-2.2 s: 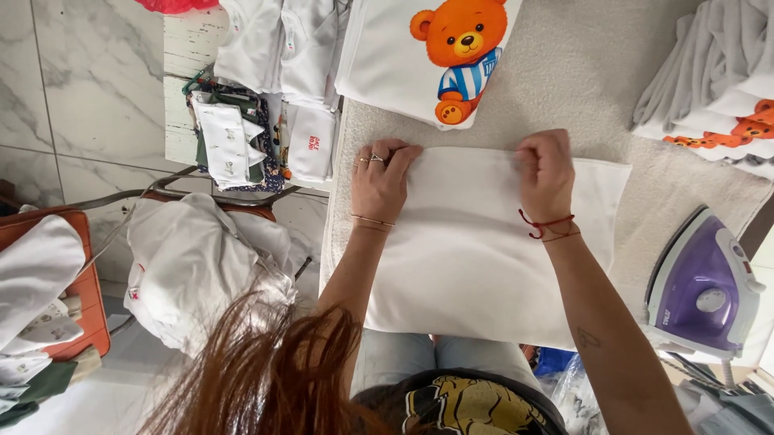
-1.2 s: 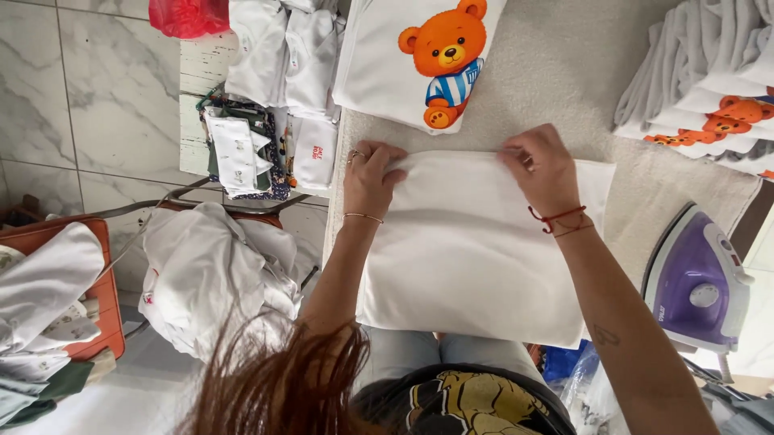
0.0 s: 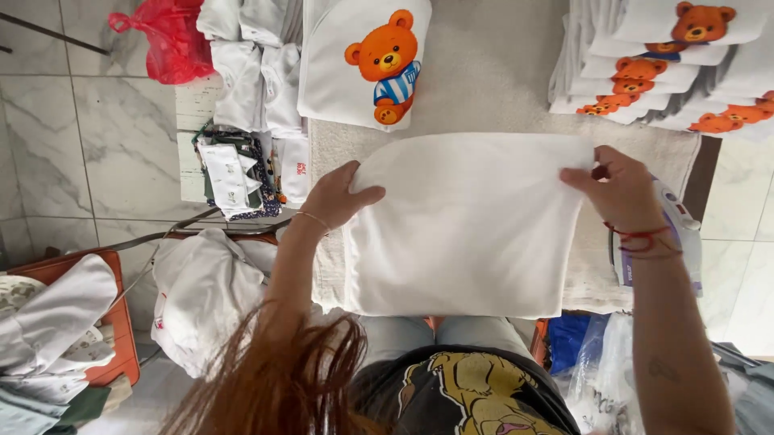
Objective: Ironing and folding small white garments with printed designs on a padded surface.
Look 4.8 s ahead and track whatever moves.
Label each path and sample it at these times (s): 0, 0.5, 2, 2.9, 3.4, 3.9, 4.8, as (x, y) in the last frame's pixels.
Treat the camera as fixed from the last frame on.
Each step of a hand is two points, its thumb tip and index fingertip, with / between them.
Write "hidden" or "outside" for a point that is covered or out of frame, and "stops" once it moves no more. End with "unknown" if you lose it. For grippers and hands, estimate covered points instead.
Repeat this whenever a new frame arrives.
white cloth with teddy bear print: (462, 226) (503, 265) (458, 237) (437, 231) (433, 223) (443, 216) (444, 220)
purple and white iron: (671, 236) (671, 236) (640, 253) (482, 210) (488, 241) (436, 298) (520, 190)
left hand: (380, 187)/(365, 184) (331, 99)/(316, 67) (367, 285)/(359, 289) (361, 302)/(361, 305) (360, 297)/(349, 294) (349, 283)/(342, 282) (337, 140)/(326, 137)

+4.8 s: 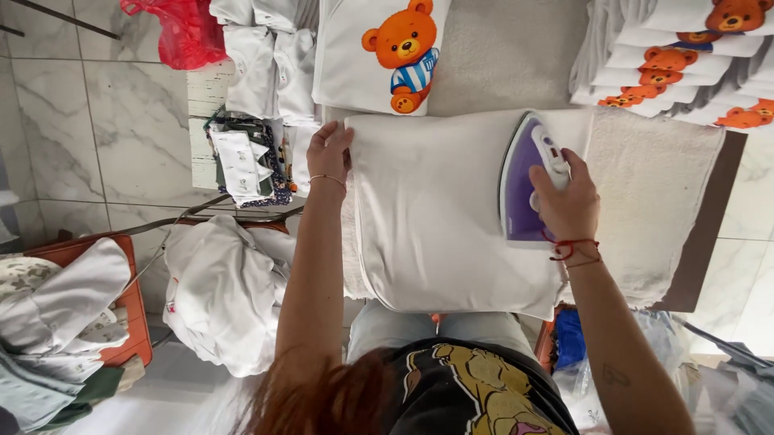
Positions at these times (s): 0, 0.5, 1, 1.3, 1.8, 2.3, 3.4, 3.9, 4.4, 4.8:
white cloth with teddy bear print: (457, 211) (458, 203) (472, 187) (450, 221) (461, 207) (461, 213) (455, 212) (466, 201) (457, 250) (460, 248)
purple and white iron: (536, 181) (561, 179) (413, 188) (437, 191) (439, 275) (629, 217) (648, 225) stops
left hand: (349, 129)/(338, 126) (355, 124)/(339, 126) (360, 123)/(343, 121) (381, 237)/(364, 240) (358, 269)/(353, 281) (421, 254)/(429, 240) (380, 135)/(356, 119) (361, 132)/(340, 128) (350, 289)/(358, 300) (447, 255)/(459, 241)
right hand: (525, 171)/(554, 152) (562, 167)/(581, 157) (402, 201)/(413, 171) (429, 199)/(439, 166) (432, 304)/(415, 276) (633, 203)/(651, 187) (531, 132)/(534, 131) (594, 129)/(609, 125) (560, 287)/(546, 285) (486, 256)/(475, 241)

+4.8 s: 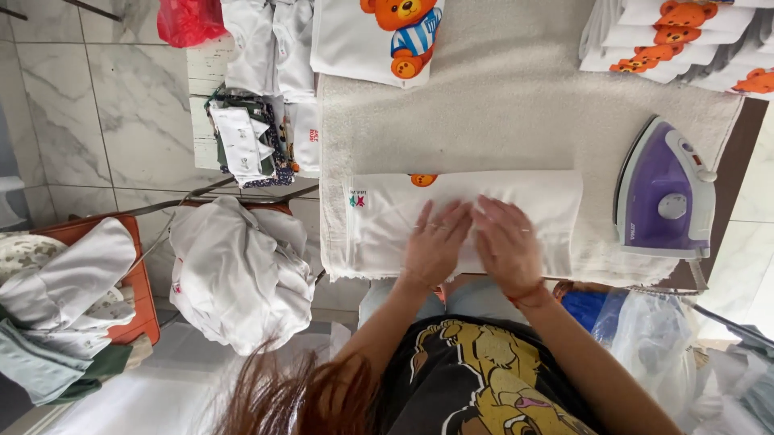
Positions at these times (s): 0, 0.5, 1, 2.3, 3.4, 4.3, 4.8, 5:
white cloth with teddy bear print: (466, 220) (462, 211) (464, 217) (451, 217) (447, 219) (451, 219) (456, 217) (462, 221)
purple and white iron: (665, 193) (665, 193) (665, 193) (671, 189) (675, 185) stops
left hand: (452, 226)/(464, 212) (401, 195)/(393, 175) (424, 181)/(413, 183) (563, 183)/(551, 169) (556, 151)/(552, 151) (562, 161)/(557, 163) (564, 180)/(555, 181) (546, 171)/(542, 174)
right hand: (492, 227)/(481, 211) (500, 214)/(525, 180) (506, 233)/(520, 200) (692, 213)/(714, 194) (683, 208)/(721, 188) stops

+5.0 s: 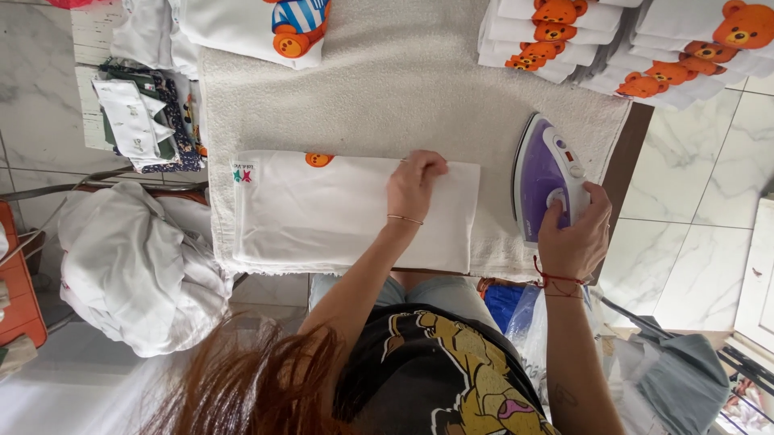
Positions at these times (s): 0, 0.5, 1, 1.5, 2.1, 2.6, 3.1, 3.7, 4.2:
white cloth with teddy bear print: (351, 214) (351, 214) (351, 219) (360, 217) (348, 221) (379, 201) (371, 181) (355, 125) (362, 194)
purple and white iron: (551, 181) (534, 218) (286, 211) (299, 205) (537, 197) (545, 200) stops
left hand: (442, 168)/(439, 171) (192, 296)/(176, 289) (241, 247)/(236, 250) (251, 254)/(245, 254) (260, 234)/(256, 232) (344, 417)/(332, 361) (335, 246)/(320, 234) (263, 188)/(267, 189) (316, 240)/(311, 247)
right hand: (560, 206)/(590, 187) (523, 242)/(541, 198) (235, 234)/(254, 185) (245, 226)/(260, 178) (525, 212)/(556, 188) (484, 193)/(407, 181) (416, 165)/(430, 163) (406, 151)/(402, 125) (388, 225)/(408, 211)

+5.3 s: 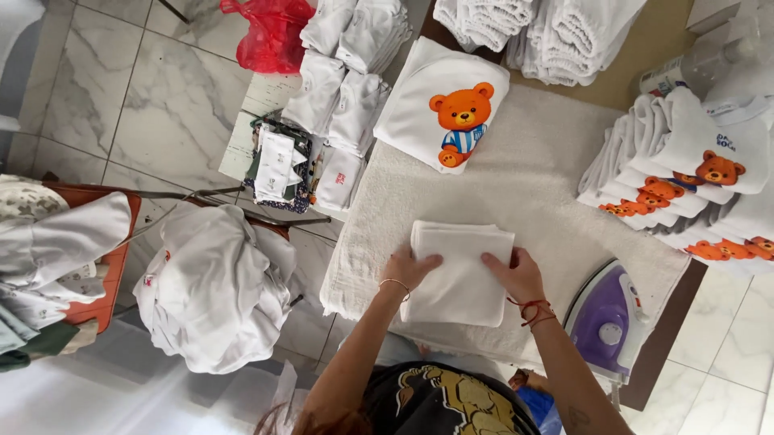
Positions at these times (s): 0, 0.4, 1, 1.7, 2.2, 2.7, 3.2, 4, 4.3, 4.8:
white cloth with teddy bear print: (457, 273) (489, 153) (450, 98) (441, 119) stops
white cloth with teddy bear print: hidden hidden hidden (183, 299) (182, 294) (69, 350) (126, 308) (132, 301) (36, 347) outside
crumpled white cloth: hidden hidden hidden hidden hidden hidden (188, 331) (224, 307) (200, 302) (214, 292)
left hand: (442, 263)/(420, 251) (430, 130)/(431, 128) (400, 157)/(427, 121) (229, 336)/(233, 337) (185, 345)/(193, 356) (55, 373)/(67, 373) (171, 335)/(181, 328) (77, 387)/(83, 404) (18, 413)/(34, 434) (168, 400)/(144, 362)
right hand: (480, 255)/(501, 252) (504, 180)/(542, 180) (438, 157)/(441, 123) (298, 358)/(291, 347) (261, 338)/(262, 327) (195, 352)/(199, 338) (158, 335)/(166, 330) (65, 259)/(78, 229) (19, 371)/(50, 342) outside

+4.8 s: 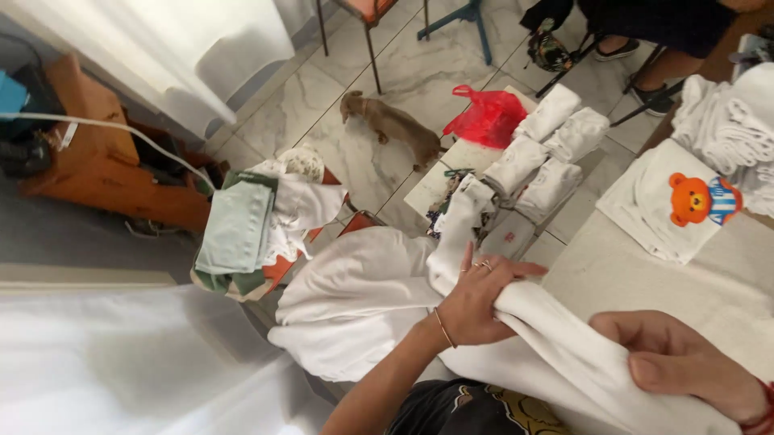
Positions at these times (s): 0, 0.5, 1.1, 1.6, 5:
white cloth with teddy bear print: (544, 338) outside (682, 348) (756, 368) outside
left hand: (521, 323)/(536, 279) (658, 169)/(654, 168) (652, 304)/(651, 306) (708, 392)/(709, 369) outside
right hand: (628, 362)/(609, 370) outside (715, 414)/(718, 424) outside outside

